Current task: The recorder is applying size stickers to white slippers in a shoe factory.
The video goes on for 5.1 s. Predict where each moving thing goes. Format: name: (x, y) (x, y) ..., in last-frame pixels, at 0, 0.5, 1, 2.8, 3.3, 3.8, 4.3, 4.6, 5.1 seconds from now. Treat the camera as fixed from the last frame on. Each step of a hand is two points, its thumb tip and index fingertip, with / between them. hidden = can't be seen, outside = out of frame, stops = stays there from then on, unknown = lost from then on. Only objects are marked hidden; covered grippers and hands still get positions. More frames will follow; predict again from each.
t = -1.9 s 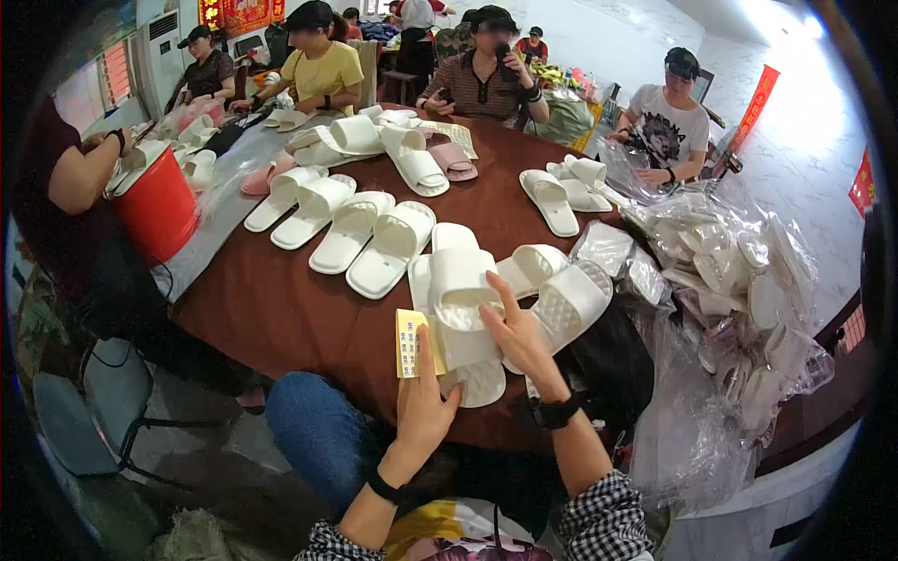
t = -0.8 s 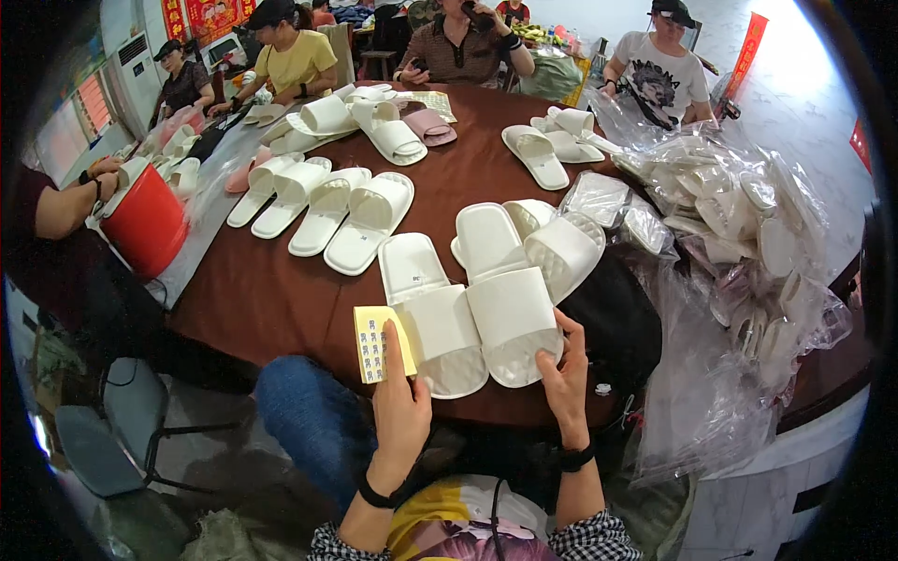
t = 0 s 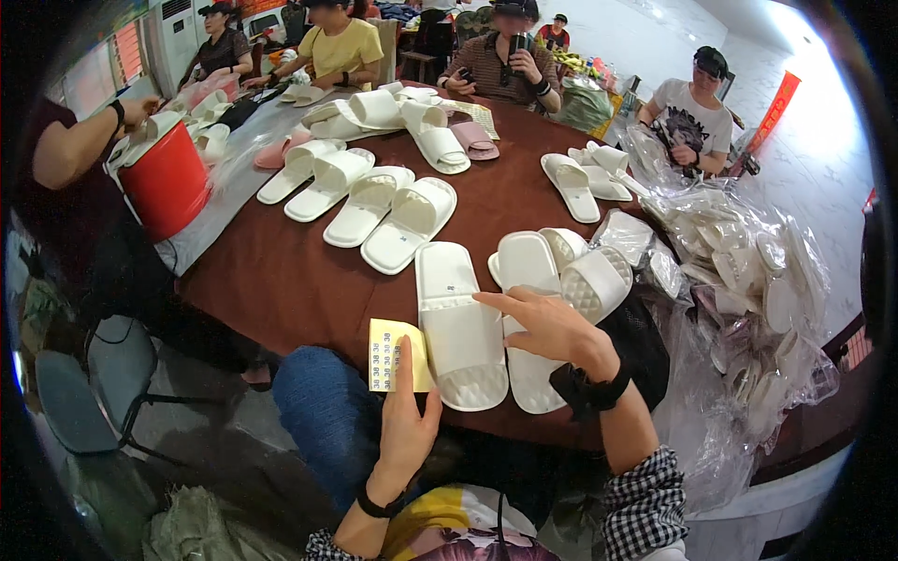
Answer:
small yellow size sticker sheet: (397, 356) (321, 371) (327, 364) (459, 384) (449, 368) (448, 383) stops
white slipper: (460, 327) (451, 323) (539, 261) (517, 315) stops
white slipper: (533, 323) (515, 394) (455, 336) (437, 313) stops
left hand: (435, 393)/(403, 339) (350, 402)/(310, 362) (343, 395)/(321, 345) (466, 406)/(471, 381) (449, 401)/(437, 357) (447, 407)/(443, 364) (450, 406)/(451, 382) (454, 406)/(457, 387) (450, 409)/(461, 391)
right hand: (510, 339)/(492, 297) (514, 359)/(510, 335) (591, 349)/(565, 292) (516, 402)/(514, 371) (480, 388)/(482, 356) (473, 409)/(476, 375) (482, 398)/(478, 377) (471, 408)/(474, 390) (476, 407)/(477, 396)

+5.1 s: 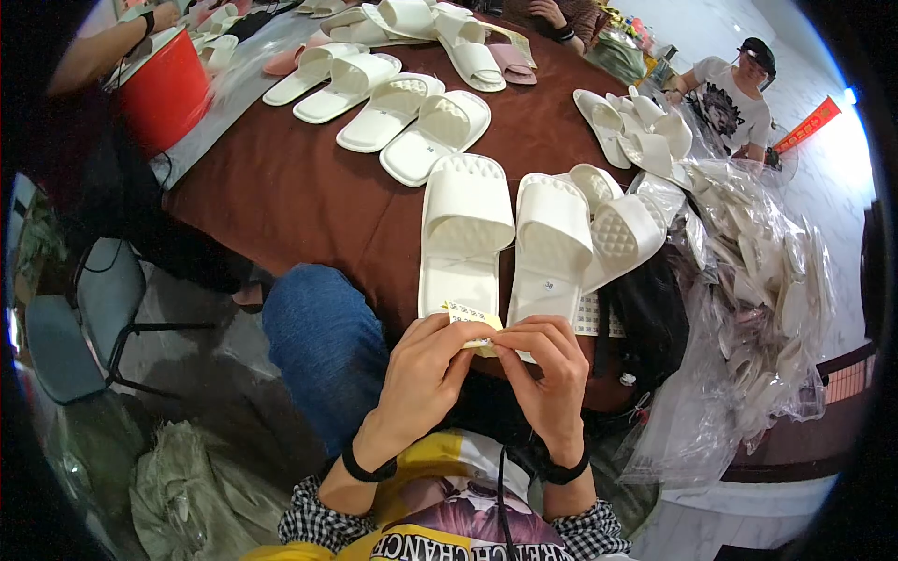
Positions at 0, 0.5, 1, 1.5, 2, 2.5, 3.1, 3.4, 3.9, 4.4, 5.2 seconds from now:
small yellow size sticker sheet: (474, 325) (480, 332) (477, 350) (476, 348) (477, 347) (470, 350) (455, 368) (453, 371) (458, 371) (475, 363) hidden
left hand: (469, 349)/(486, 330) (465, 353)/(483, 330) (459, 369)/(478, 351) (461, 370)/(477, 351) (458, 368)/(476, 350) (455, 366)/(473, 349) (435, 375)/(458, 366) (434, 381)/(452, 371) (440, 379)/(459, 369) (476, 377)/(481, 365) (475, 376)/(474, 368)
right hand: (499, 349)/(503, 337) (513, 323)/(518, 316) (480, 278)/(482, 272) (475, 270)/(479, 265) (477, 286)/(478, 275) (480, 299)/(470, 270) (459, 312)/(457, 265) (455, 314)/(455, 262) (459, 311)/(460, 261) (480, 318)/(480, 272) (480, 320)/(467, 273)

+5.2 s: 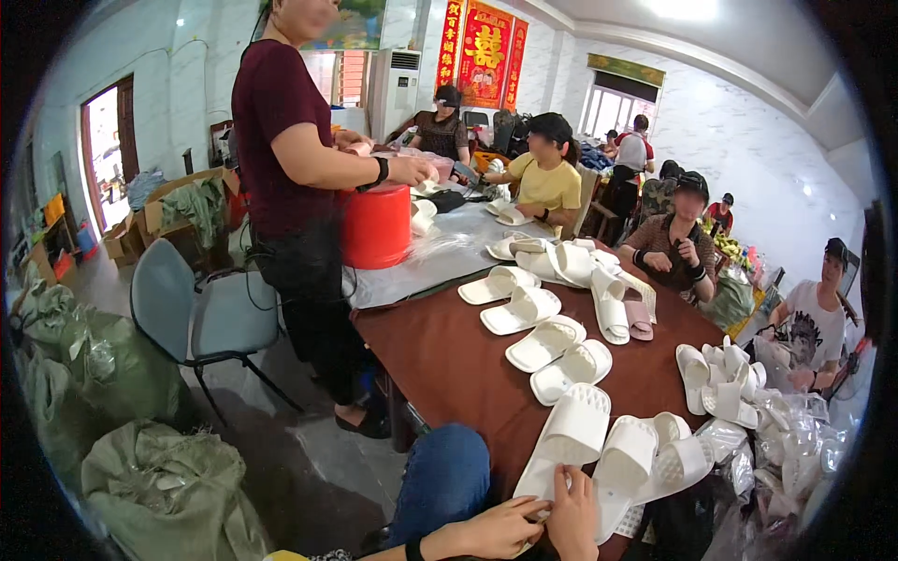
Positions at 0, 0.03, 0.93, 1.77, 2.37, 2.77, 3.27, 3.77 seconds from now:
small yellow size sticker sheet: hidden hidden (524, 537) (547, 523) (320, 263) (431, 303) (527, 406) (545, 424)
left hand: (534, 541)/(536, 536) (534, 541)/(536, 536) (506, 541)/(526, 535) (512, 523)/(534, 517) (274, 251)/(303, 219) (390, 288)/(409, 267) (495, 399)/(518, 390) (547, 465)/(544, 414)
right hand: (557, 505)/(564, 470) (556, 505)/(564, 469) (538, 500)/(556, 467) (550, 550)/(547, 534) outside unknown

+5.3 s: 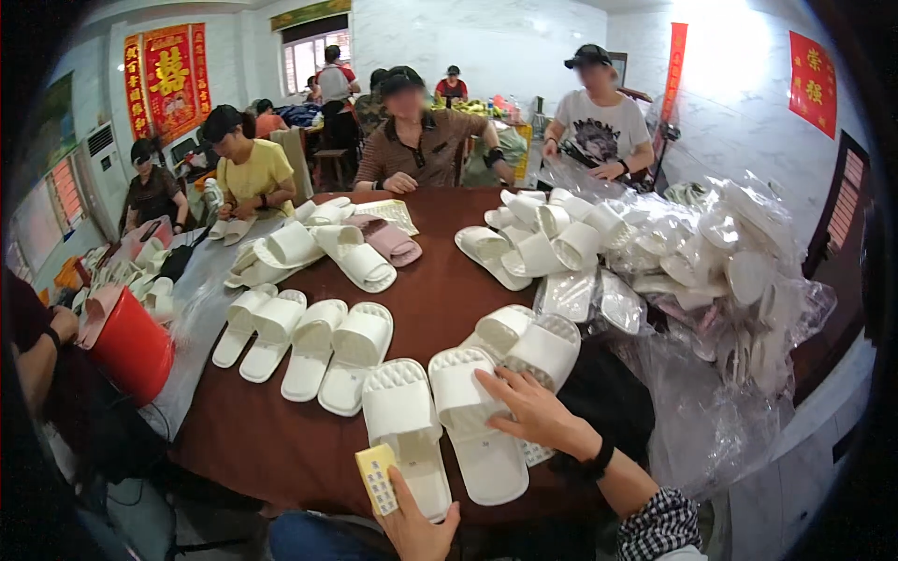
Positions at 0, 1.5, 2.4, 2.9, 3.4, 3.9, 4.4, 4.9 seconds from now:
small yellow size sticker sheet: (380, 478) (353, 479) (341, 504) (284, 508) (304, 505) (289, 499) (319, 476) (336, 461)
white slipper: (477, 424) (481, 445) (460, 369) (290, 298) stops
white slipper: (407, 435) (404, 446) (360, 397) (227, 328) stops
white slipper: (498, 331) (498, 331) (498, 331) (498, 331) (498, 331) (397, 405) (403, 456) (417, 459)
white slipper: (543, 356) (543, 356) (543, 356) (543, 356) (522, 386) (457, 378) (497, 452) (483, 497)
left hand: (453, 506)/(387, 469) (446, 507)/(355, 473) (431, 519)/(340, 499) (362, 523)/(284, 506) (372, 523)/(305, 496) (352, 515)/(284, 492) (381, 505)/(323, 470) (387, 496)/(342, 456)
right hand: (493, 419)/(483, 372) (492, 484)/(502, 442) (416, 450)/(427, 405) (335, 438)/(325, 409) (537, 363)/(544, 317) (453, 344)/(450, 294) (490, 432)/(489, 398) (478, 478)/(481, 443)

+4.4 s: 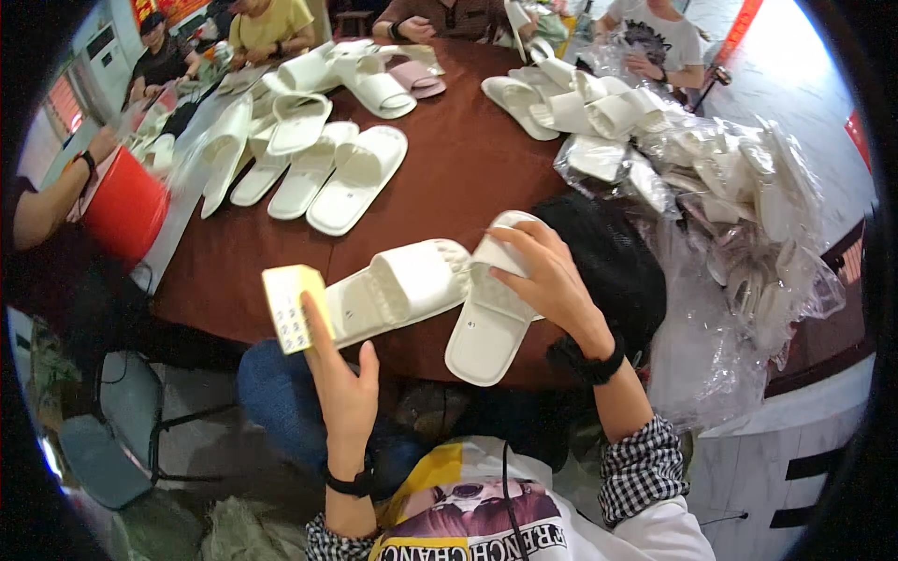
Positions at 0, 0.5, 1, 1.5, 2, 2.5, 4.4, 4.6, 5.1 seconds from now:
small yellow size sticker sheet: (296, 307) (319, 293) (339, 311) (349, 311) (344, 314) (346, 308) (383, 309) (337, 313) (340, 313)
white slipper: (393, 290) (407, 299) (396, 305) (406, 305) (404, 303) (409, 300) (414, 293) (399, 301) (407, 302)
white slipper: (497, 299) (475, 350) (467, 312) (481, 308) stops
black mesh bag: (612, 269) (612, 269) (612, 269) (612, 269) (612, 269) (612, 269) (616, 261) (596, 258) (601, 263)
left hand: (360, 348)/(301, 298) (369, 341)/(326, 287) (400, 363)/(349, 303) (410, 367)/(365, 301) (398, 371)/(361, 303) (398, 369)/(367, 299) (439, 365)/(390, 303) (401, 367)/(353, 302) unknown
right hand: (493, 273)/(497, 233) (472, 326)/(482, 283) (476, 325)/(473, 293) (477, 346)/(476, 338) (477, 350)/(475, 344) (482, 353)/(484, 344) (691, 297)/(690, 290) (678, 279)/(669, 274) (641, 313)/(642, 309)

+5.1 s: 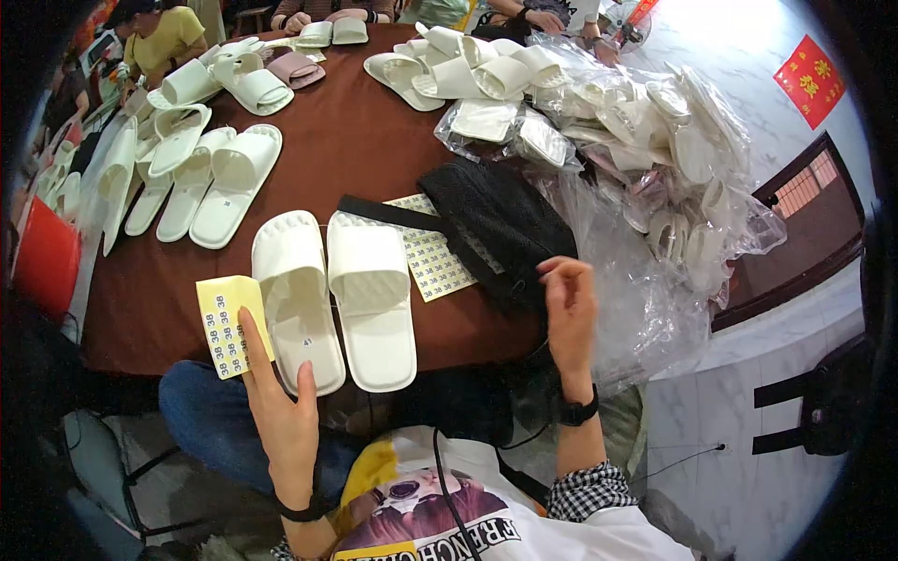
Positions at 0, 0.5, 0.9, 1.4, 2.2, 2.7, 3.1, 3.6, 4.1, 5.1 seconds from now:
small yellow size sticker sheet: (229, 325) (231, 324) (233, 325) (235, 326) (316, 334) (439, 259) (460, 233) (496, 228) (550, 271) (574, 305)
right hand: (553, 274)/(554, 269) (504, 305)/(508, 298) (503, 290)/(505, 278) (502, 288)/(500, 279) (538, 284)/(552, 235) (527, 264)/(523, 242) (544, 243)/(543, 232) (554, 237)/(550, 224) (563, 225)/(555, 211) (538, 259)/(535, 256)

